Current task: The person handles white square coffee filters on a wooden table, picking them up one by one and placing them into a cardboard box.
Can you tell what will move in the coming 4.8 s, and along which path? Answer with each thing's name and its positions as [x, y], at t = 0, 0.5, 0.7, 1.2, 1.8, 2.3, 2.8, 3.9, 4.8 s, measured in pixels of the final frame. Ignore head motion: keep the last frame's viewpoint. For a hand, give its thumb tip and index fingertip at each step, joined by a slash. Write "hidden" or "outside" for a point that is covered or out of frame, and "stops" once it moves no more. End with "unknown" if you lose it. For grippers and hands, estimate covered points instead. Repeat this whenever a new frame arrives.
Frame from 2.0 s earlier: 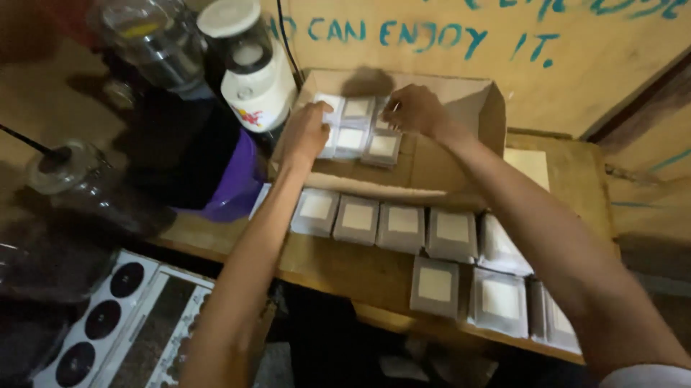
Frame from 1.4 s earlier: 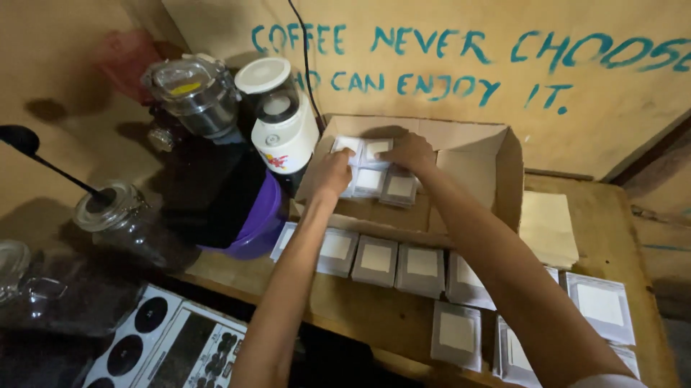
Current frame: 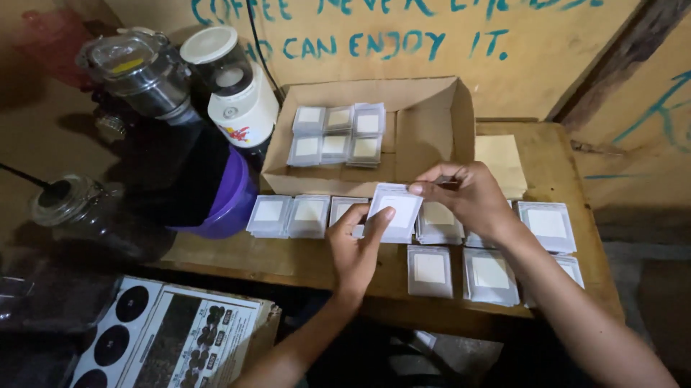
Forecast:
white square coffee filter: [394, 211] [375, 220] [381, 220] [400, 227] [399, 237] [380, 235] [376, 231] [372, 224] [378, 231]
left hand: [392, 207]/[390, 214] [381, 235]/[366, 226] [363, 228]/[371, 233] [394, 241]/[388, 255] [388, 240]/[380, 241] [367, 228]/[365, 234] [355, 229]/[356, 233] [355, 229]/[351, 228] [365, 234]/[358, 229]
right hand: [411, 191]/[411, 181] [380, 219]/[383, 217] [392, 219]/[396, 222] [402, 216]/[404, 226] [392, 233]/[397, 235] [385, 243]/[380, 247] [376, 255]/[370, 250] [398, 228]/[386, 243] [407, 213]/[397, 217]

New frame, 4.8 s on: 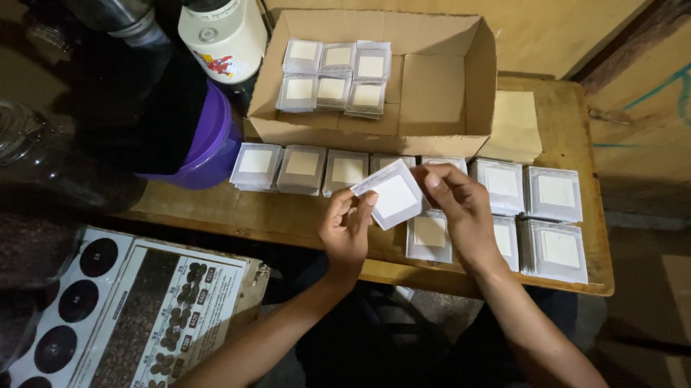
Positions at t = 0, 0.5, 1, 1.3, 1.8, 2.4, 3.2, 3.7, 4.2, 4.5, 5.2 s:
white square coffee filter: [390, 195] [396, 185] [382, 192] [385, 193] [396, 182] [395, 187] [400, 205] [409, 196] [413, 196] [426, 204] [431, 235]
left hand: [374, 198]/[366, 191] [372, 197]/[345, 190] [372, 200]/[370, 196] [362, 199]/[369, 198] [388, 204]/[383, 198] [390, 202]/[381, 193] [374, 198]/[381, 207] [409, 222]/[375, 175] [422, 219]/[389, 181] [424, 231]/[404, 195] [422, 239]/[408, 223]
right hand: [427, 176]/[415, 181] [400, 196]/[411, 191] [370, 237]/[384, 209] [398, 205]/[406, 179] [391, 207]/[398, 183] [416, 192]/[410, 190] [402, 221]/[407, 207] [418, 212]/[421, 197] [421, 220]/[425, 201] [436, 214]/[449, 192] [448, 238]/[453, 229]

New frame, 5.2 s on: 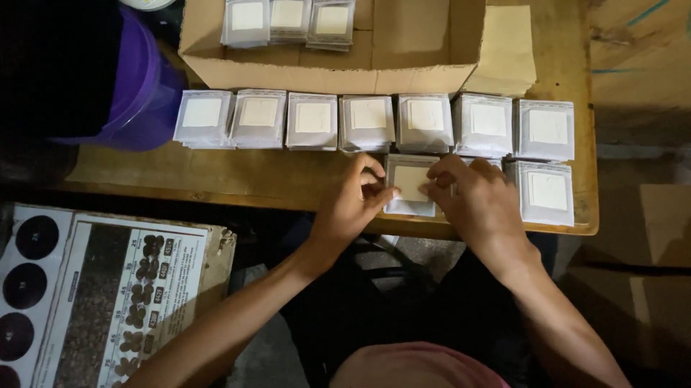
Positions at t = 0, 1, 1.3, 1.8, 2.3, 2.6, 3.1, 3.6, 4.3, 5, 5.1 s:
left hand: [399, 192]/[383, 174] [385, 185]/[383, 173] [374, 169]/[367, 165] [340, 125]/[329, 110] [241, 4]/outside [249, 10]/outside [246, 10]/outside [239, 10]/outside [235, 2]/outside outside outside
right hand: [428, 188]/[434, 178] [422, 212]/[412, 189] [436, 188]/[427, 168] [476, 121]/[473, 92] [386, 11]/[380, 5] outside outside outside outside outside outside

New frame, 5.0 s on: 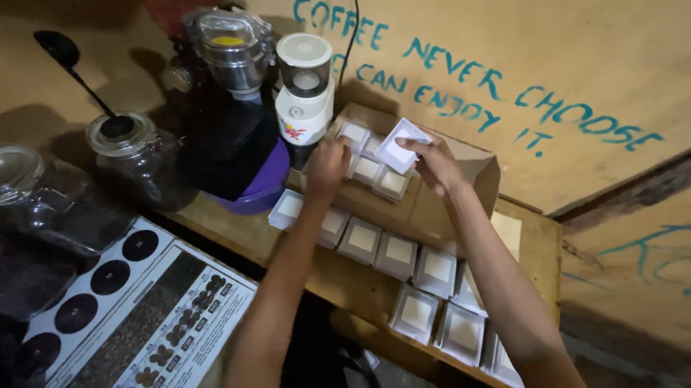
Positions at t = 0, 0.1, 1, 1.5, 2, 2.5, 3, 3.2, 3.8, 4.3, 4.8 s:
white square coffee filter: [403, 147] [407, 171] [406, 286] [390, 282] [388, 277] [394, 272] [395, 256] [395, 252] [385, 254] [388, 268] [392, 271]
left hand: [345, 147]/[345, 147] [357, 146]/[358, 140] [392, 269]/[388, 272] [384, 272]/[380, 269] [382, 267]/[377, 270] [386, 273]/[377, 271] [390, 278]/[379, 257] [388, 274]/[379, 256] [382, 255]/[372, 266] [374, 262]/[374, 262] [374, 271]/[370, 264]
right hand: [395, 140]/[398, 130] [407, 170]/[407, 166] [417, 272]/[409, 280] [394, 267]/[398, 271] [393, 261]/[393, 262] [407, 270]/[406, 275] [387, 278]/[399, 264] [390, 270]/[395, 259] [393, 273]/[398, 263] [394, 275]/[395, 249] [396, 271]/[406, 263]

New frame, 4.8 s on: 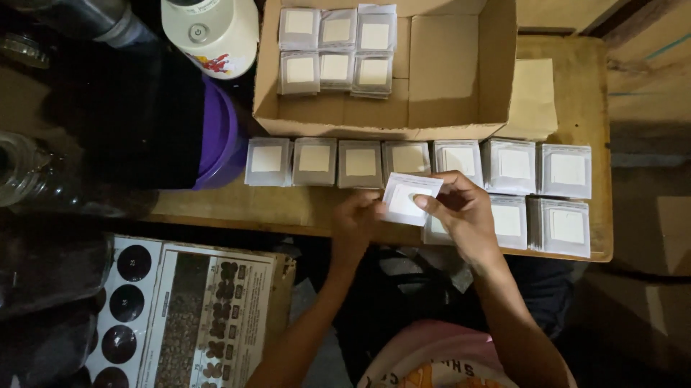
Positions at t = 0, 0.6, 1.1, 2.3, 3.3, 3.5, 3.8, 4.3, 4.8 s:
white square coffee filter: [409, 199] [420, 201] [432, 192] [401, 214] [403, 220] stops
left hand: [388, 205]/[381, 196] [407, 212]/[397, 206] [410, 211]/[402, 202] [383, 206]/[378, 206] [338, 169]/[332, 168] [318, 119]/[314, 112] [305, 81]/[309, 70] [283, 70]/[282, 42] [287, 83]/[298, 79]
right hand: [414, 201]/[423, 186] [425, 205]/[433, 176] [452, 189]/[458, 171] [400, 238]/[401, 222] [480, 157]/[480, 143] [447, 117]/[439, 114] [389, 72]/[387, 78] [340, 44]/[333, 37] [307, 21]/[304, 13]

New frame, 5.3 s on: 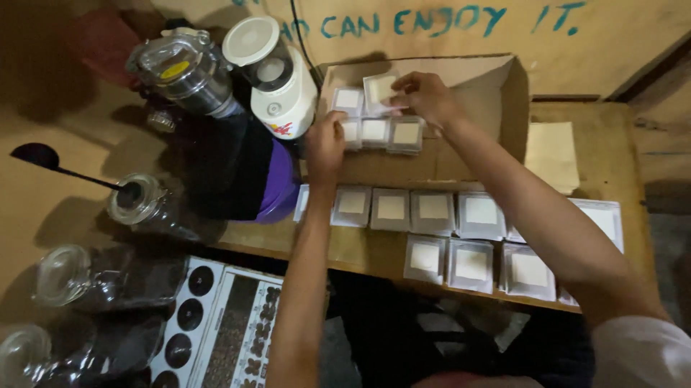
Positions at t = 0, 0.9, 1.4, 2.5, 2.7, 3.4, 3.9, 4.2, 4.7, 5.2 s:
white square coffee filter: [381, 93] [440, 241] [425, 244] [444, 227] [431, 241] [424, 251] [430, 255] [440, 255] [423, 251] [422, 253]
left hand: [334, 128]/[346, 116] [419, 232]/[414, 234] [406, 230]/[405, 233] [417, 247]/[405, 237] [421, 240]/[414, 240] [404, 232]/[408, 245] [408, 235]/[425, 234] [437, 254]/[426, 252] [416, 239]/[410, 248] [414, 239]/[413, 250]
right hand: [383, 102]/[392, 91] [435, 225]/[434, 225] [428, 218]/[423, 233] [439, 227]/[446, 223] [423, 241]/[426, 229] [452, 230]/[440, 236] [439, 251]/[442, 247] [434, 244]/[440, 240] [431, 232]/[432, 236] [426, 235]/[427, 247]

